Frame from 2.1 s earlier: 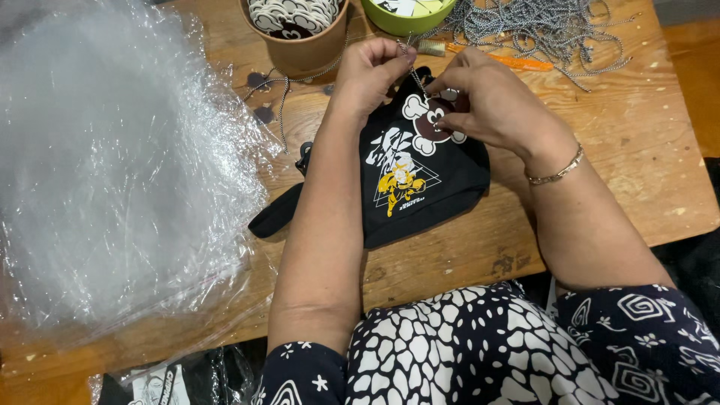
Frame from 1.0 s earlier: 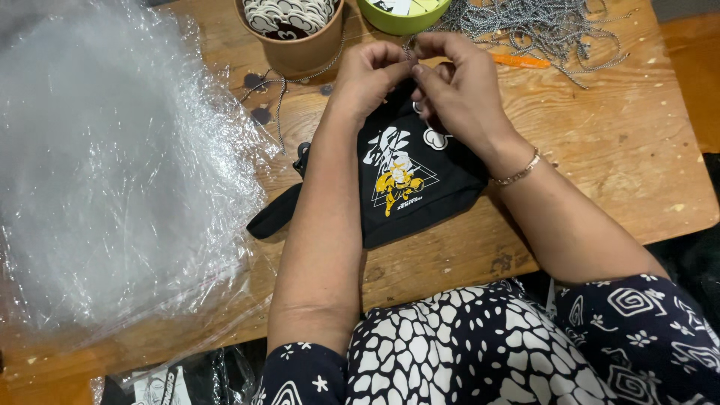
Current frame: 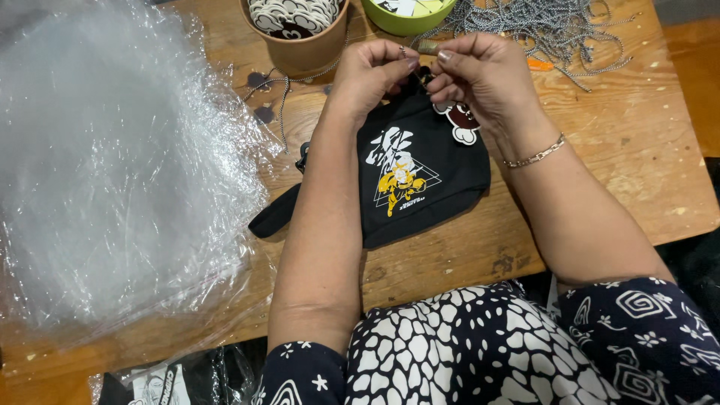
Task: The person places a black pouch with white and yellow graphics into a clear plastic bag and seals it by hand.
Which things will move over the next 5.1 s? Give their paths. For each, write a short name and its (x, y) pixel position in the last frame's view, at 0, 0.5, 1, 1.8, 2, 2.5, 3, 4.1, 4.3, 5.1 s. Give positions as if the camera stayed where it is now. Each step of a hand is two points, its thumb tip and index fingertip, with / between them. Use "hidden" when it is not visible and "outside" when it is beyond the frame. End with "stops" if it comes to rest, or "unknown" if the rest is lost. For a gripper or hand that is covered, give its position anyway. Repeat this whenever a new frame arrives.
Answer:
brown skull-and-crossbones tag: (464, 113) (479, 99) (478, 101) (469, 126) (477, 134) (474, 138) (449, 130) (443, 111) stops
silver ball chain: (423, 81) (442, 84) (442, 86) (439, 86) (438, 85) (438, 84) (426, 80) (425, 75) stops
left hand: (416, 61)/(416, 60) (418, 65)/(417, 64) (424, 84)/(423, 77) (425, 82)/(421, 78) (425, 82)/(421, 79) (424, 82)/(422, 78) (424, 79)/(421, 71) (422, 50)/(420, 54) (422, 51)/(421, 56) (422, 49)/(412, 53)
right hand: (438, 58)/(440, 54) (467, 50)/(463, 48) (464, 106)/(458, 70) (452, 106)/(448, 91) (456, 124)/(448, 112) (446, 132)/(445, 123) (424, 102)/(430, 107) (426, 49)/(430, 58) (424, 51)/(427, 62) (418, 57)/(424, 73)

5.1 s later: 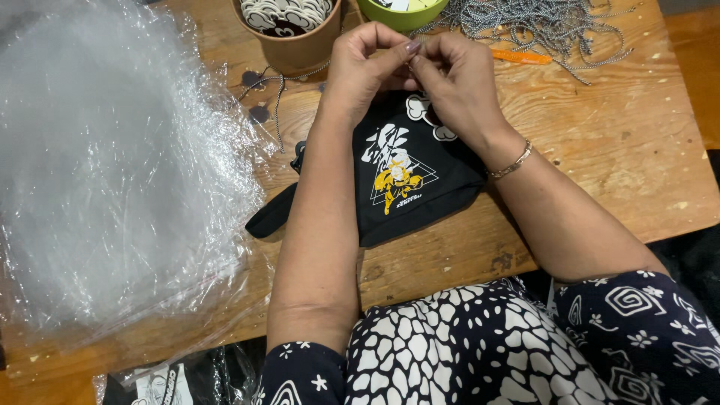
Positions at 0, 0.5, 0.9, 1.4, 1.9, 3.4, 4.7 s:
silver ball chain: (417, 68) (422, 65) (428, 60) (427, 61) (432, 63) (414, 69) (420, 71)
left hand: (416, 45)/(406, 50) (420, 44)/(412, 50) (431, 48)/(427, 37) (424, 42)/(420, 50) (431, 53)/(426, 55) (410, 43)/(401, 60) (421, 57)/(430, 45)
right hand: (412, 53)/(419, 69) (418, 46)/(424, 55) (436, 47)/(432, 47) (431, 28)/(431, 47) (424, 55)/(435, 54) (424, 85)/(432, 77) (420, 59)/(431, 53)

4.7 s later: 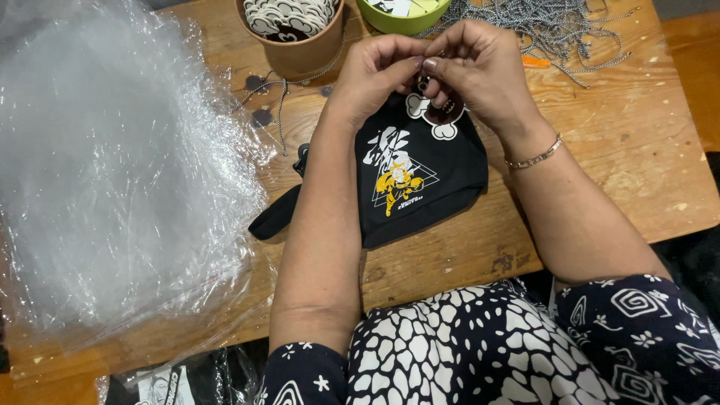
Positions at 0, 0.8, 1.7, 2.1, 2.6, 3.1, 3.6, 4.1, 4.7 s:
brown skull-and-crossbones tag: (441, 108) (441, 108) (438, 108) (437, 108) (440, 104) (437, 117) (440, 144) (443, 128) (444, 129)
silver ball chain: (421, 75) (423, 74) (417, 72) (414, 74) (420, 76) (430, 81) (432, 107) (431, 92) (433, 92)
left hand: (422, 61)/(431, 50) (424, 58)/(419, 66) (416, 57)/(419, 66) (410, 53)/(405, 65) (402, 48)/(404, 56) (435, 69)/(417, 78) (397, 124)/(399, 95) (391, 96)/(406, 66) (384, 113)/(375, 108)
right hand: (421, 63)/(431, 57) (419, 68)/(436, 63) (433, 64)/(425, 67) (431, 67)/(426, 71) (431, 106)/(432, 99) (439, 96)/(445, 82) (441, 130)/(450, 98) (442, 112)/(447, 82) (428, 90)/(427, 58)

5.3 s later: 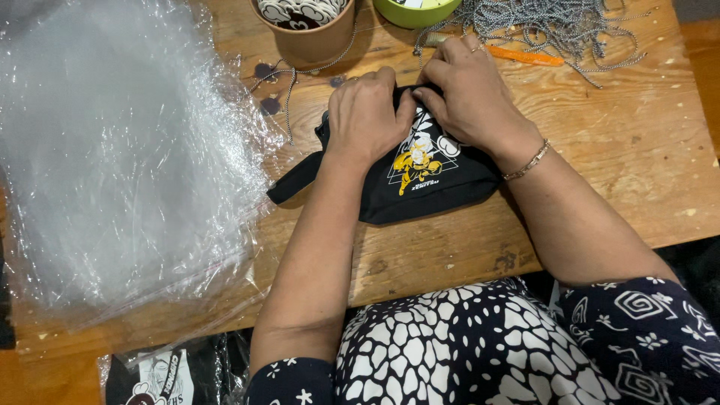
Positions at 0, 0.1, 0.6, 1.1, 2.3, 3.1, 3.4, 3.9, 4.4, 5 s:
black pouch with white and yellow graphic: (414, 150) (415, 150) (413, 147) (416, 150) (424, 146) (440, 118) (439, 118) (433, 115) (425, 133) (423, 140)
brown skull-and-crossbones tag: (462, 126) (463, 126) (461, 125) (464, 130) (481, 136) (498, 128) (497, 128) (495, 133) (498, 136) (493, 139)
left hand: (405, 91)/(387, 96) (406, 91)/(382, 97) (398, 85)/(367, 81) (393, 69)/(373, 80) (395, 71)/(362, 108) (357, 31)/(334, 72) (386, 56)/(368, 86) (387, 63)/(385, 86) (386, 94)/(384, 75) (386, 98)/(390, 77)
right hand: (416, 90)/(426, 81) (415, 90)/(429, 81) (415, 90)/(433, 82) (412, 99)/(423, 85) (412, 101)/(415, 82) (438, 57)/(443, 52) (439, 56)/(446, 53) (438, 51)/(448, 53) (419, 98)/(425, 80) (411, 122)/(412, 112)

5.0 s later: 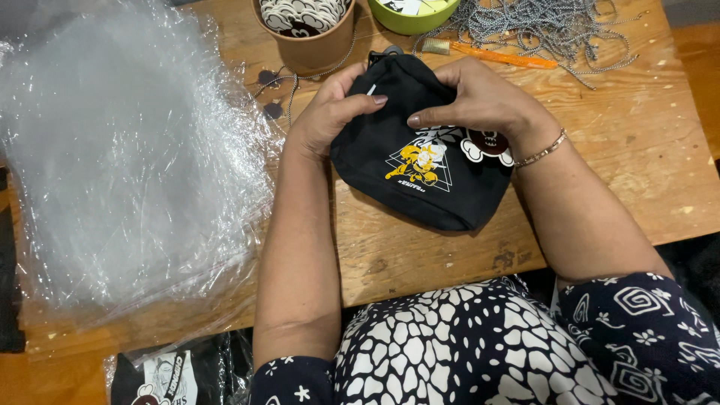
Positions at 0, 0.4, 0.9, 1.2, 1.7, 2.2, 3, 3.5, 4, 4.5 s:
black pouch with white and yellow graphic: (421, 141) (417, 137) (415, 139) (413, 140) (413, 147) (413, 147) (398, 149) (400, 144) stops
brown skull-and-crossbones tag: (489, 139) (483, 137) (480, 137) (480, 138) (482, 144) (477, 145) (468, 154) (461, 157) (460, 159) (452, 175)
left hand: (384, 101)/(388, 80) (375, 96)/(378, 80) (374, 98)/(383, 79) (375, 96)/(382, 74) (381, 85)/(387, 86) (380, 86)/(384, 82) (374, 65)/(353, 62) (406, 85)/(389, 42) stops
right hand: (409, 124)/(410, 115) (406, 111)/(409, 97) (406, 113)/(401, 96) (404, 106)/(406, 103) (402, 113)/(436, 110) (397, 111)/(394, 96) (415, 113)/(399, 68) (419, 98)/(424, 87) (455, 140)/(449, 108) (444, 147)/(458, 109)

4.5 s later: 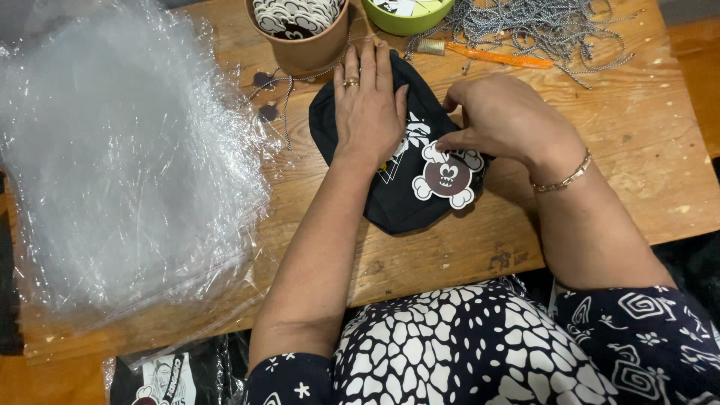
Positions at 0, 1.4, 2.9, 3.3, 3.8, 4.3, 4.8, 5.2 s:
brown skull-and-crossbones tag: (448, 175) (447, 187) stops
black-and-white lettered sticker: hidden hidden hidden hidden hidden hidden outside (416, 66)
left hand: (405, 86)/(382, 43) (401, 78)/(381, 39) (384, 41)/(385, 36) (380, 38)/(386, 23) (380, 48)/(384, 34) (383, 25)/(385, 27) outside (404, 57)/(403, 48)
right hand: (439, 148)/(452, 110) (417, 139)/(434, 110) (433, 18)/(425, 15) (419, 13)/(418, 21) (421, 5)/(426, 13) (415, 16)/(417, 14) outside (436, 70)/(416, 76)

